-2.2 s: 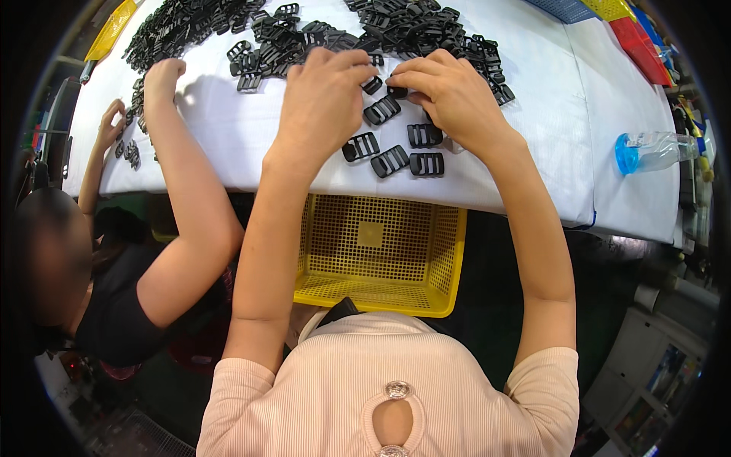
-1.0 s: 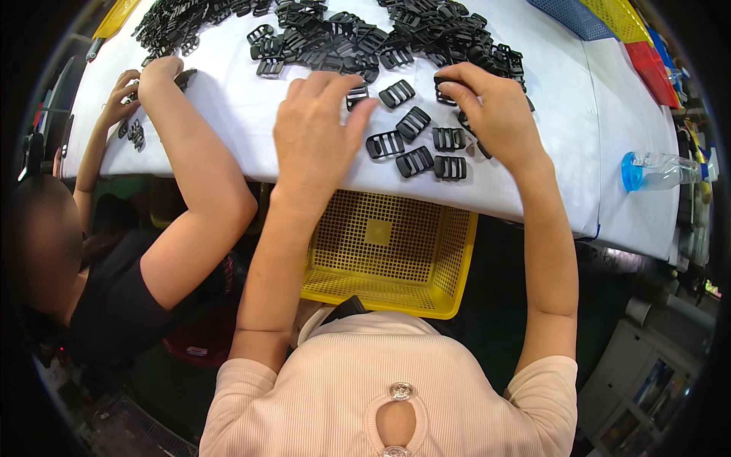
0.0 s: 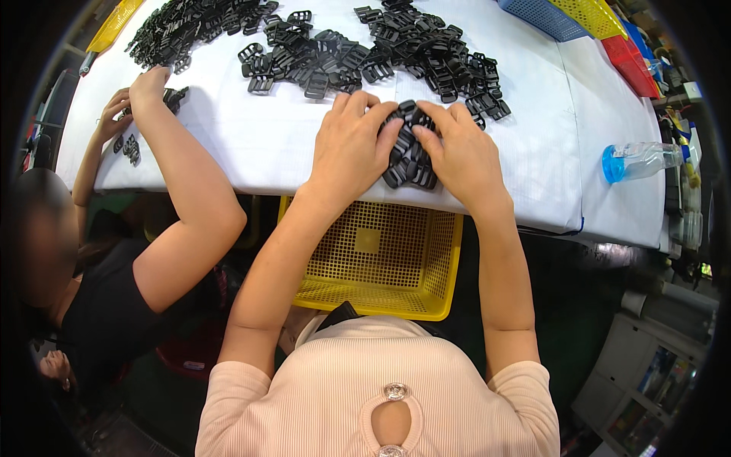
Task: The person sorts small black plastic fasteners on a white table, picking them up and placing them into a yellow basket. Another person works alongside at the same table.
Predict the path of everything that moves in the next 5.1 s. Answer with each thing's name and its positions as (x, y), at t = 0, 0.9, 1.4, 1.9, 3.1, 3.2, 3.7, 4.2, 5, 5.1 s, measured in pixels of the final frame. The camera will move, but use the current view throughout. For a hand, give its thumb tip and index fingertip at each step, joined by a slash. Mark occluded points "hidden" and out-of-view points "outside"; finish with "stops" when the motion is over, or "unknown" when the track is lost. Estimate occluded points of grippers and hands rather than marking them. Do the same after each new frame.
bunch of black plastic buckles: (409, 151) (373, 254) stops
black plastic buckle: hidden (361, 109) (349, 125) hidden hidden hidden hidden hidden hidden hidden
black plastic buckle: hidden (393, 113) (393, 113) (401, 111) (442, 157) stops
black plastic buckle: hidden (406, 96) (406, 96) (406, 96) (414, 123) stops
black plastic buckle: hidden hidden hidden hidden hidden hidden (453, 102) (476, 131) (475, 159) (475, 159)
left hand: (396, 126)/(392, 111) (354, 128)/(358, 102) (349, 136)/(350, 115) (375, 144)/(382, 124) (380, 103)/(378, 97) (376, 101)/(374, 95) (337, 103)/(344, 92) (365, 102)/(377, 89) (451, 95)/(456, 84) (464, 97)/(467, 85)
right hand: (419, 133)/(425, 111) (435, 138)/(432, 117) (415, 158)/(417, 128) (418, 123)/(418, 111) (424, 115)/(426, 110) (430, 108)/(432, 98) (442, 105)/(448, 88) (485, 132)/(484, 137) (476, 136)/(479, 122) (475, 140)/(476, 126)

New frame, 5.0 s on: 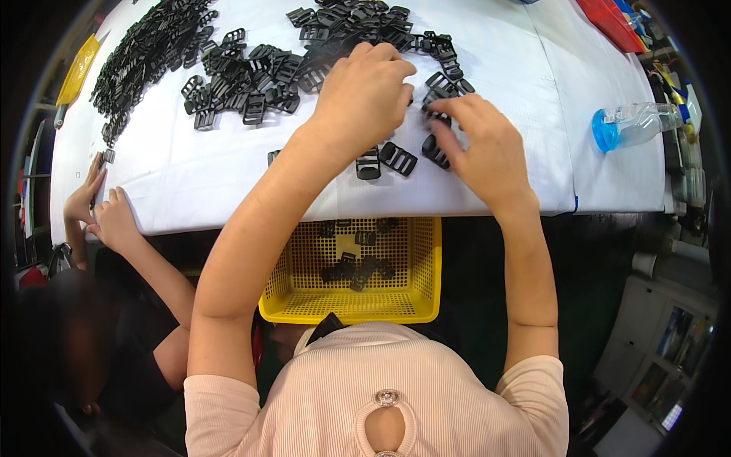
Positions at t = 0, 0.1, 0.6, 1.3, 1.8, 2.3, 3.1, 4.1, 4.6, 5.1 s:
black plastic buckle: (437, 114) (432, 123) (469, 139) (469, 139) (473, 166) hidden hidden hidden hidden hidden
bunch of black plastic buckles: hidden hidden hidden (395, 137) (387, 138) (361, 179) (338, 258) (338, 258) hidden hidden
black plastic buckle: hidden hidden hidden hidden hidden hidden (358, 122) (427, 157) stops
black plastic buckle: hidden hidden hidden hidden hidden hidden hidden (383, 80) (450, 95) (420, 120)
left hand: (403, 86)/(408, 72) (417, 85)/(421, 71) (421, 121)/(426, 100) (305, 91)/(318, 73) (309, 146)/(307, 111) (348, 205)/(356, 167) (297, 163)/(301, 134) (335, 134)/(349, 106) (341, 137)/(352, 110) (369, 158)/(380, 139)
right hand: (438, 127)/(439, 111) (437, 132)/(436, 116) (477, 112)/(475, 98) (457, 102)/(448, 87) (465, 119)/(465, 100) (377, 197)/(368, 161) (378, 126)/(355, 109) (394, 92)/(393, 78) (461, 108)/(460, 116) (427, 133)/(421, 112)

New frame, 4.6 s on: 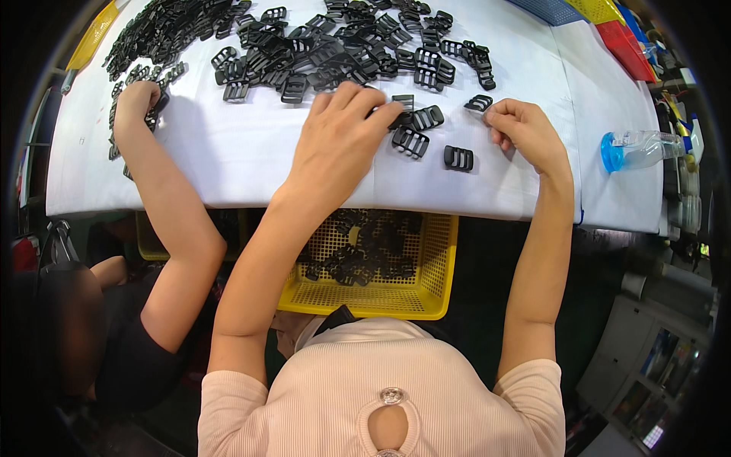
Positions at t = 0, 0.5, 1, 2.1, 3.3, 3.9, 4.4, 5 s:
black plastic buckle: (479, 104) (453, 123) hidden hidden hidden hidden hidden hidden
black plastic buckle: (410, 142) (415, 147) (398, 154) hidden hidden hidden hidden hidden
black plastic buckle: hidden hidden hidden hidden (464, 133) (469, 161) stops
black plastic buckle: hidden hidden hidden hidden (397, 112) (414, 159) stops
black plastic buckle: hidden hidden hidden hidden (444, 118) (463, 114) hidden hidden
left hand: (378, 129)/(394, 105) (404, 153)/(417, 136) (369, 110)/(372, 94) (439, 174)/(453, 146) (400, 123)/(398, 96) (384, 138)/(385, 112) (375, 125)/(375, 105) (418, 120)/(420, 109)
right hand: (488, 118)/(486, 124) (457, 137)/(454, 117) (418, 118)/(410, 108) (488, 101)/(483, 82) (456, 148)/(462, 115) (459, 128)/(463, 109) (440, 125)/(439, 106) (421, 86)/(411, 71)

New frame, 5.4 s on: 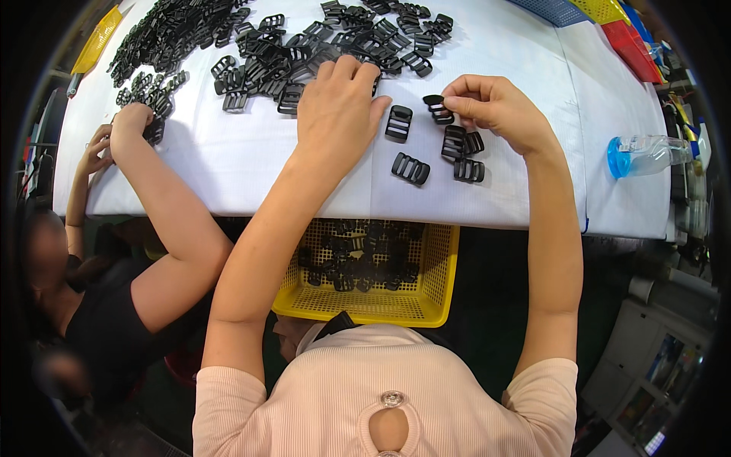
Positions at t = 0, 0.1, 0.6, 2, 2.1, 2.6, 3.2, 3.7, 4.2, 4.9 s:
bunch of black plastic buckles: hidden hidden hidden (354, 85) (380, 117) (370, 131) (375, 127) (360, 133) hidden hidden
black plastic buckle: hidden hidden hidden hidden hidden hidden hidden (370, 139) (405, 154) (402, 154)
left hand: (380, 95)/(373, 76) (377, 93)/(370, 74) (353, 91)/(349, 78) (351, 96)/(336, 68) (373, 117)/(370, 89) (348, 160)/(345, 122) (374, 135)/(369, 110) (351, 141)/(350, 116) (364, 115)/(365, 93) (390, 97)/(380, 74)
right hand: (443, 99)/(442, 104) (453, 94)/(453, 94) (434, 79)/(436, 72) (378, 152)/(374, 112) (384, 136)/(383, 98) (406, 143)/(403, 118) (423, 145)/(426, 123) (373, 158)/(378, 141) (421, 149)/(424, 143) (434, 124)/(433, 102)

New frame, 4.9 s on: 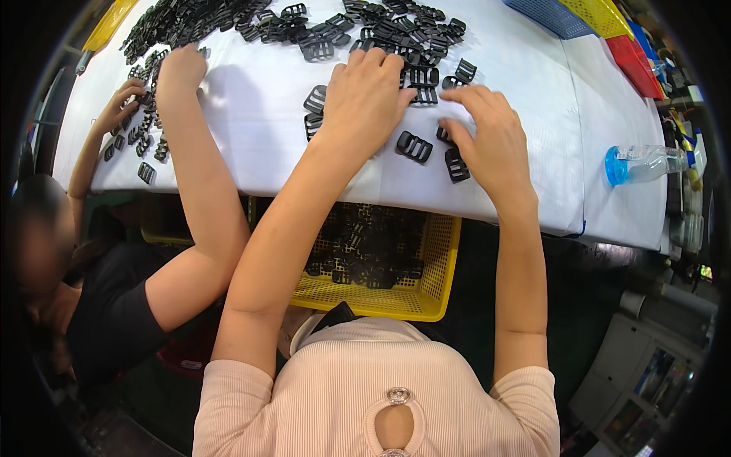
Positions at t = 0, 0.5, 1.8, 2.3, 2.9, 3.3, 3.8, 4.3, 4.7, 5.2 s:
black plastic buckle: (413, 146) (413, 146) (413, 146) (387, 164) hidden hidden hidden hidden hidden hidden
black plastic buckle: (499, 143) (499, 143) (499, 143) (499, 143) (500, 143) (503, 160) (463, 153) hidden hidden hidden
black plastic buckle: (493, 119) (493, 119) (493, 119) (493, 119) (493, 119) (478, 134) (416, 180) stops
black plastic buckle: hidden hidden hidden hidden hidden hidden hidden (412, 101) (428, 131) (438, 138)
black plastic buckle: hidden hidden hidden hidden hidden hidden hidden (358, 120) (377, 152) (377, 152)
left hand: (406, 92)/(399, 69) (404, 88)/(397, 76) (335, 104)/(334, 82) (389, 116)/(399, 100) (436, 139)/(439, 139) (470, 150)/(480, 138) (390, 101)/(393, 93) (352, 105)/(350, 95) (381, 120)/(382, 106) (374, 107)/(371, 92)
right hand: (447, 120)/(448, 99) (443, 110)/(442, 106) (483, 79)/(457, 70) (412, 162)/(387, 140) (498, 158)/(507, 134) (506, 165)/(504, 159) (412, 70)/(407, 62) (420, 103)/(420, 89) (430, 138)/(429, 131) (431, 96)/(447, 86)

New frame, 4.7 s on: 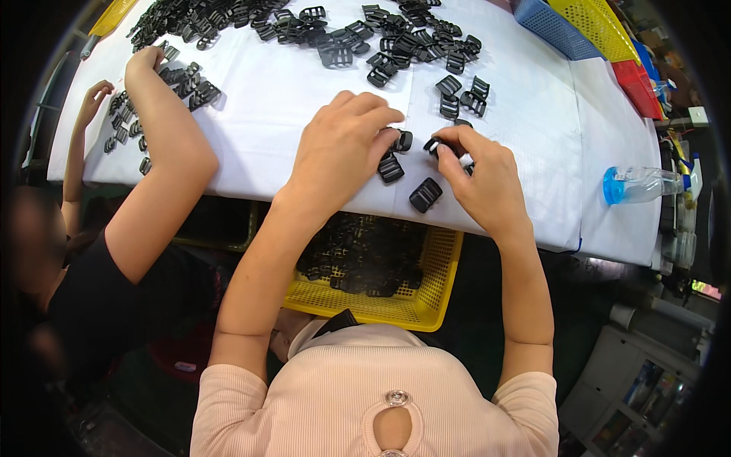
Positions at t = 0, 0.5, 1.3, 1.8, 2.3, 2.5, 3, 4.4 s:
black plastic buckle: hidden hidden (453, 115) (463, 114) (464, 131) (464, 131) (464, 131) hidden
black plastic buckle: hidden hidden (398, 80) (381, 77) (397, 93) (395, 95) (395, 95) hidden
left hand: (395, 133)/(396, 119) (387, 118)/(384, 103) (371, 92)/(377, 86) (367, 76)/(381, 64) (400, 102)/(399, 88) (385, 83)/(384, 72) (351, 71)/(357, 58) (366, 88)/(373, 77)
right hand: (441, 153)/(439, 146) (443, 111)/(458, 101) (452, 93)/(442, 79) (461, 124)/(453, 107) (476, 109)/(476, 97) (478, 110)/(478, 100) (483, 87)/(488, 81) (467, 93)/(456, 85)

